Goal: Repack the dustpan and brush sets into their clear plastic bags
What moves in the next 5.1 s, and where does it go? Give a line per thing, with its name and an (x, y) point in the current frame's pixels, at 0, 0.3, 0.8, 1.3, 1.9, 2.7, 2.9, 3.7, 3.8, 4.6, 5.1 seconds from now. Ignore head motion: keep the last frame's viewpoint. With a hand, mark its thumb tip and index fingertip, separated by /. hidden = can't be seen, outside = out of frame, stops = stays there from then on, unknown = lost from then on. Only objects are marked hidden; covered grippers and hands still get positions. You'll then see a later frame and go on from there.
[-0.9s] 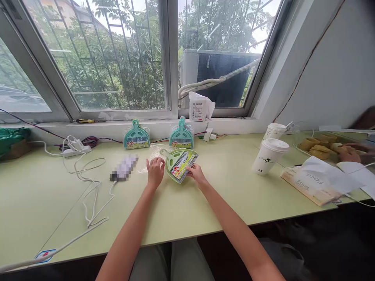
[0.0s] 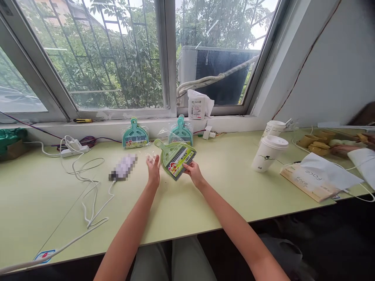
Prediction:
green dustpan and brush set: (176, 158) (180, 155) (178, 154) (179, 156) (178, 157) (173, 156) (169, 159) (168, 159) (169, 158) (180, 152) (180, 151)
clear plastic bag: (155, 153) (166, 151) (169, 147) (170, 148) (170, 150) (165, 153) (161, 158) (163, 158) (164, 158) (178, 152) (178, 152)
left hand: (159, 155)/(155, 153) (175, 161)/(177, 159) (173, 162)/(159, 153) (173, 163)/(173, 164) (172, 165)/(176, 164) (175, 166)/(180, 160) (171, 166)/(177, 154) (174, 168)/(182, 154) (176, 169)/(186, 157) (176, 160)/(173, 156) (174, 160)/(178, 157)
right hand: (182, 163)/(183, 162) (184, 162)/(185, 161) (183, 162)/(184, 160) (182, 162)/(184, 160) (181, 163)/(182, 161) (178, 166)/(179, 162) (175, 168)/(176, 164) (176, 167)/(177, 162) (177, 166)/(178, 161) (186, 160)/(187, 158) (186, 160)/(187, 156)

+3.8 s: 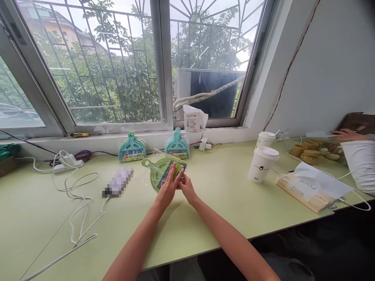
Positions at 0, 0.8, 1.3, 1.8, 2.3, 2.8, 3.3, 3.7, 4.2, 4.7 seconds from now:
green dustpan and brush set: (166, 172) (177, 165) (176, 164) (177, 165) (176, 166) (175, 168) (167, 172) (174, 173) (179, 167) (180, 162)
clear plastic bag: (161, 172) (175, 165) (175, 165) (176, 167) (175, 168) (174, 171) (167, 174) (174, 174) (179, 168) (180, 163)
left hand: (173, 182)/(182, 169) (172, 173)/(170, 169) (171, 174)/(175, 170) (173, 176)/(174, 169) (174, 177)/(172, 171) (170, 178)/(168, 171) (162, 179)/(164, 175) (170, 182)/(171, 179) (176, 186)/(168, 168) (170, 171)/(170, 172)
right hand: (174, 180)/(175, 175) (182, 173)/(184, 171) (183, 173)/(184, 169) (183, 174)/(184, 170) (183, 174)/(184, 170) (183, 177)/(182, 179) (185, 176)/(181, 176) (185, 174)/(187, 168) (189, 172)/(193, 168) (191, 167)/(193, 165)

